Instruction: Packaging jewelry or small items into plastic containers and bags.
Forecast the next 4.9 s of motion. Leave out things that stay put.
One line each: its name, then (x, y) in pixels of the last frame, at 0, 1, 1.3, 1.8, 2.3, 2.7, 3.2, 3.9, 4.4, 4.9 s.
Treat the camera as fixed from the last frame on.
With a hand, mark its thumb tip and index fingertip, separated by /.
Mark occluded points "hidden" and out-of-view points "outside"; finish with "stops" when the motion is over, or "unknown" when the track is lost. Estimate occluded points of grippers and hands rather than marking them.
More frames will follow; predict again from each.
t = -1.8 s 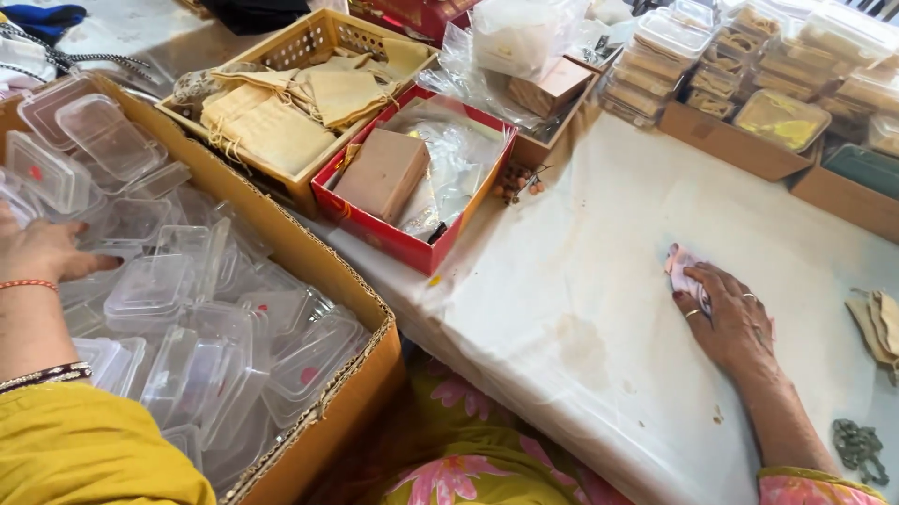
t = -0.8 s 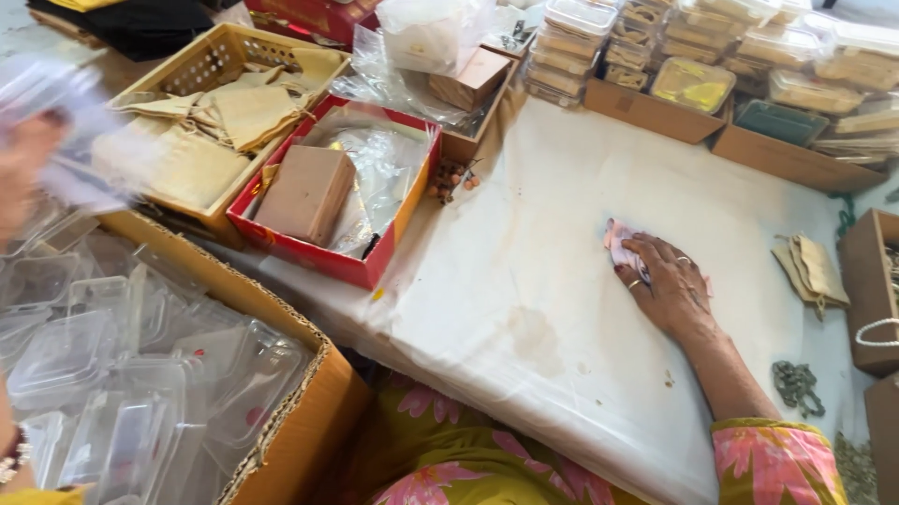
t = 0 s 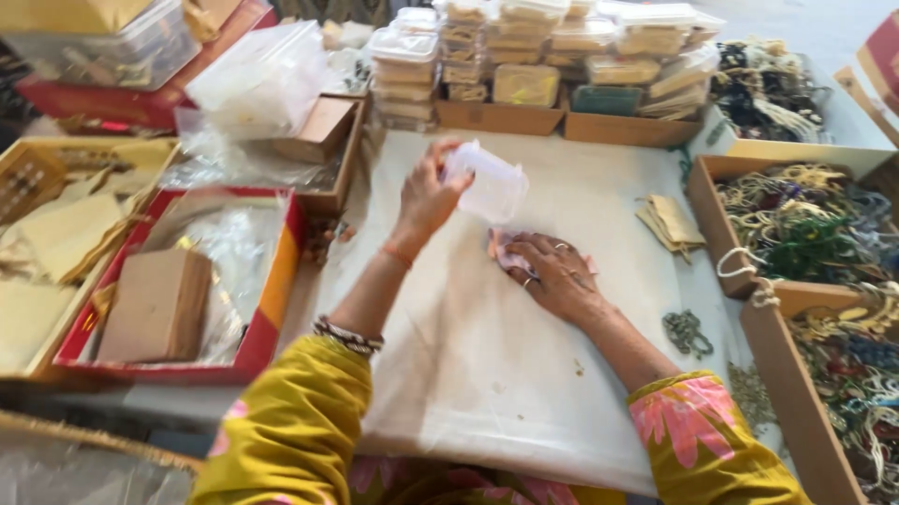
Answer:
small clear plastic container: (486, 182) (530, 257) (542, 253) (529, 257) (512, 256) (525, 254) (523, 259) (525, 252) (533, 243) (518, 235)
pink wiping cloth: (508, 251) (531, 227) (577, 207) (535, 216) (522, 230) (534, 218) (527, 223) (538, 210) (569, 217) (545, 222)
left hand: (469, 176)/(456, 144) (526, 262)/(522, 233) (528, 261)/(520, 231) (527, 263)/(506, 214) (523, 263)/(509, 218) (526, 261)/(509, 215) (520, 259)/(504, 213) (518, 257)/(506, 216) (518, 252)/(504, 211) (509, 248)/(493, 206)
right hand: (513, 273)/(511, 247) (546, 233)/(546, 226) (577, 215)/(585, 215) (542, 249)/(532, 219) (521, 258)/(511, 231) (545, 237)/(538, 215) (548, 239)/(539, 220) (556, 231)/(549, 208) (580, 239)/(570, 217) (564, 244)/(548, 222)

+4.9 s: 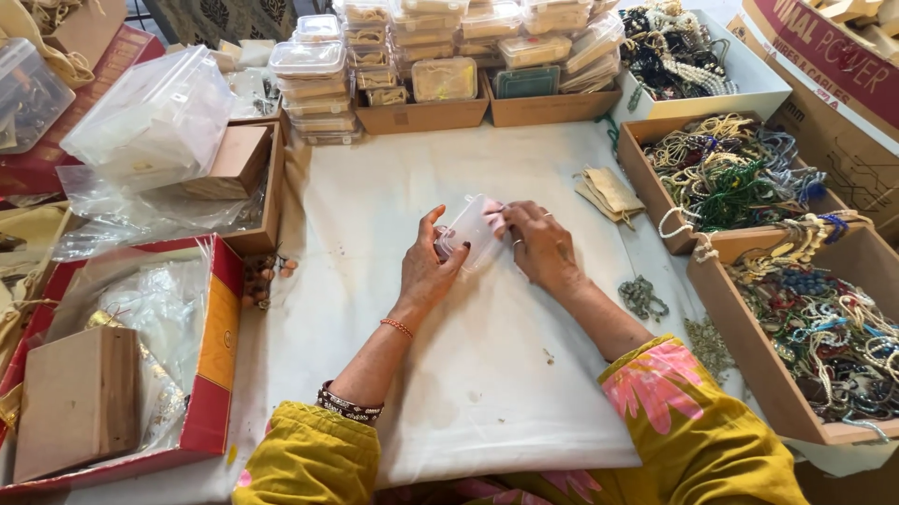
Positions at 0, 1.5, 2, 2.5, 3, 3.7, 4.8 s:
small clear plastic container: (472, 233) (495, 244) (490, 251) (472, 259) (478, 254) hidden (493, 246)
pink wiping cloth: (496, 216) (518, 191) (495, 204) (492, 220) (472, 216) (492, 223) (514, 191)
left hand: (465, 247)/(441, 208) (487, 272)/(458, 217) (489, 280)/(449, 207) (482, 277)/(443, 203) (488, 280)/(449, 203) (483, 278)/(452, 205) (494, 280)/(451, 204)
right hand: (518, 234)/(498, 215) (530, 224)/(518, 199) (509, 233)/(505, 212) (475, 262)/(467, 240) (492, 246)/(485, 217) (481, 257)/(469, 232) (526, 224)/(516, 205)

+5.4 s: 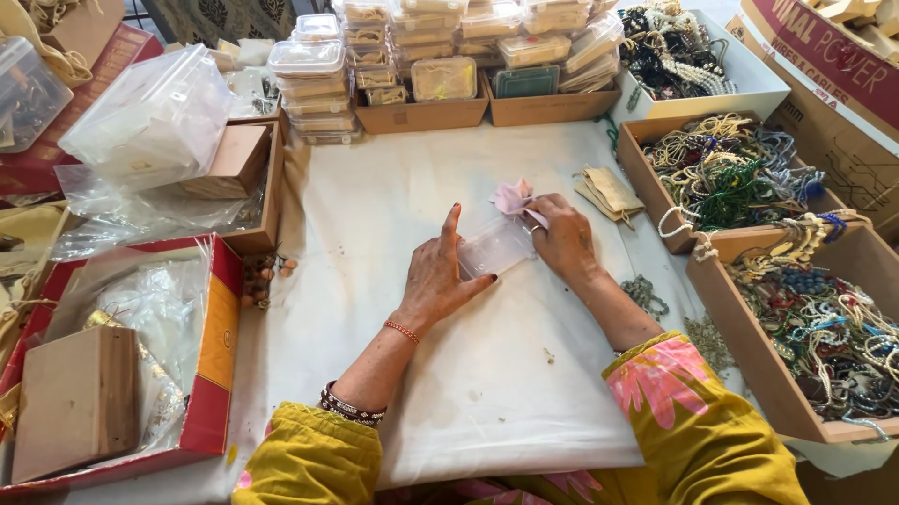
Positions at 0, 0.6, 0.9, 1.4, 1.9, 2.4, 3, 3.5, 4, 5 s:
small clear plastic container: (496, 248) (490, 249) (482, 254) (496, 246) (486, 251) (492, 249) (499, 246) (489, 242) (485, 257) (474, 233)
pink wiping cloth: (514, 199) (489, 205) (470, 208) (511, 200) (483, 215) (489, 229) (523, 199) (515, 190) (490, 220) (500, 207)
left hand: (493, 282)/(454, 204) (493, 283)/(456, 203) (492, 281)/(461, 212) (494, 281)/(454, 203) (494, 282)/(452, 201) (490, 280)/(453, 202) (477, 241)/(460, 220) (447, 222)/(447, 222) (452, 228)/(445, 222) (453, 251)/(443, 221)
right hand: (530, 224)/(523, 206) (512, 230)/(509, 218) (498, 236)/(494, 214) (532, 227)/(522, 201) (516, 243)/(496, 220) (498, 261)/(474, 234) (536, 221)/(533, 194) (535, 223)/(525, 201) (523, 236)/(506, 215) (519, 238)/(507, 216)

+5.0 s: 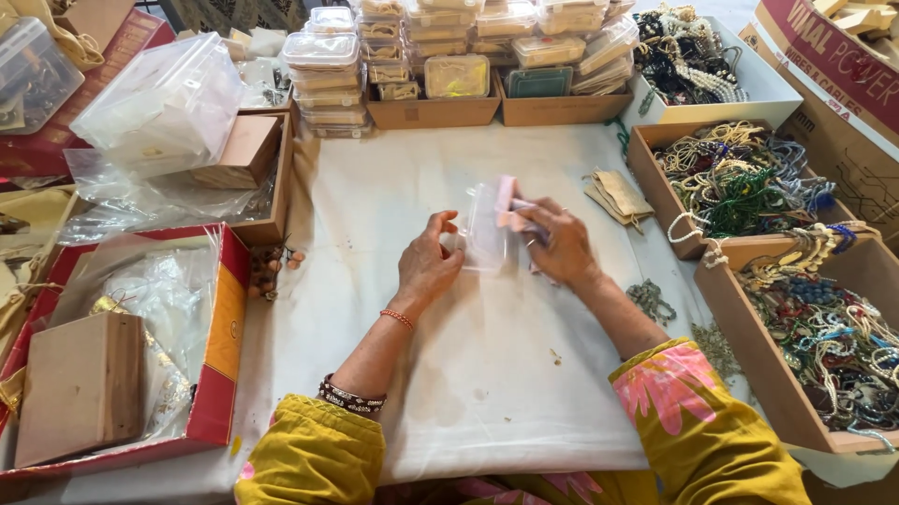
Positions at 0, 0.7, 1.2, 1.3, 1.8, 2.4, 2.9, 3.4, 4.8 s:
small clear plastic container: (482, 231) (489, 257) (495, 247) (490, 256) (496, 248) (471, 238) (478, 226) (475, 235) (486, 234)
pink wiping cloth: (510, 206) (496, 210) (521, 206) (502, 203) (506, 202) (479, 210) (494, 198) (520, 200) (488, 237)
left hand: (461, 248)/(451, 218) (476, 265)/(482, 241) (469, 270)/(484, 241) (472, 267)/(481, 240) (477, 266)/(482, 236) (457, 246)/(443, 208) (463, 237)/(448, 211) (438, 216)/(436, 225) (467, 233)/(468, 230)
right hand: (528, 238)/(516, 215) (504, 244)/(499, 228) (516, 230)/(514, 215) (507, 241)/(501, 221) (524, 227)/(519, 207) (478, 259)/(482, 218) (496, 239)/(499, 210) (524, 223)/(526, 199) (482, 269)/(475, 253)

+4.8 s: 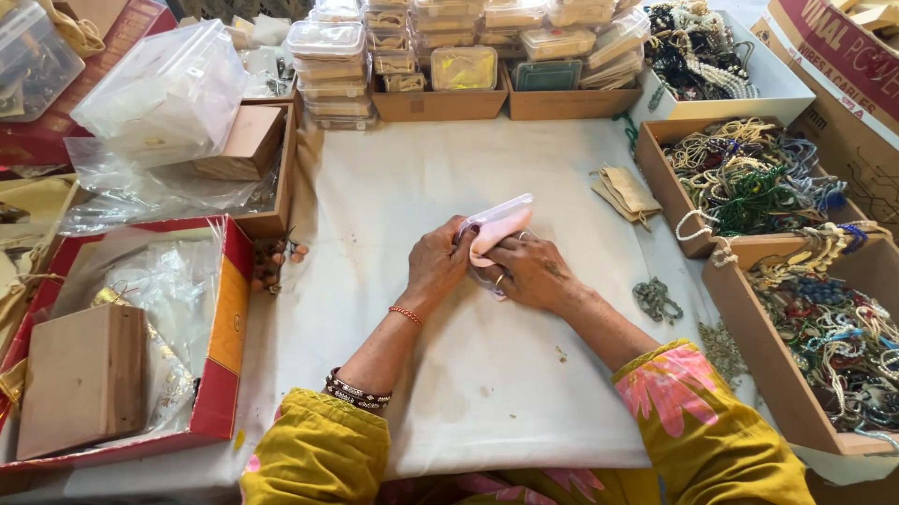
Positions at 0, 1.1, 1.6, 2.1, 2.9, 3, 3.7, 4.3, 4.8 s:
small clear plastic container: (494, 229) (504, 234) (497, 230) (501, 232) (510, 243) (510, 250) (488, 240) (485, 241) (478, 237)
pink wiping cloth: (496, 231) (489, 242) (490, 244) (497, 243) (564, 206) (541, 206) (504, 208) (499, 223) (483, 240)
left hand: (475, 227)/(475, 224) (479, 246)/(478, 232) (480, 245)/(476, 232) (477, 238)/(477, 233) (513, 269)/(505, 226) (521, 280)/(511, 242) (506, 265)/(469, 222) (494, 254)/(488, 220) (467, 222)/(479, 223)
right hand: (489, 263)/(483, 247) (475, 266)/(479, 261) (476, 275)/(486, 260) (492, 258)/(495, 244) (581, 188)/(567, 210) (554, 201)/(551, 220) (519, 238)/(515, 216) (501, 250)/(500, 226) (484, 262)/(481, 215)

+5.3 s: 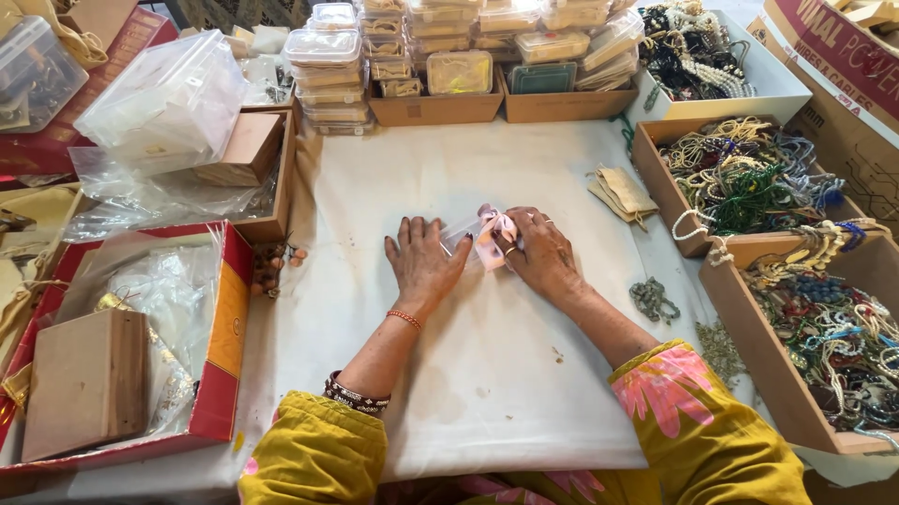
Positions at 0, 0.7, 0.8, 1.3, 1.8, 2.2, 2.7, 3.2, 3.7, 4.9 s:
small clear plastic container: (465, 236) (476, 245) (483, 246) (479, 244) (478, 252) (486, 247) (495, 242) (479, 235) (471, 239) (479, 242)
pink wiping cloth: (494, 234) (483, 230) (505, 218) (493, 221) (483, 224) (500, 212) (519, 215) (512, 221) (514, 251) (520, 235)
left hand: (468, 240)/(442, 219) (491, 262)/(475, 224) (492, 262)/(477, 224) (492, 261)/(475, 225) (471, 236)/(470, 214) (474, 237)/(478, 222) (476, 241)/(479, 223) (454, 226)/(462, 213) (441, 220)/(454, 213) (470, 233)/(445, 211)
right hand: (500, 239)/(509, 216) (490, 250)/(475, 212) (501, 234)/(493, 198) (496, 246)/(482, 208) (490, 255)/(477, 218) (501, 241)/(495, 205) (514, 219)/(509, 194) (508, 219)/(504, 199) (514, 209)/(497, 204) (493, 234)/(494, 206)

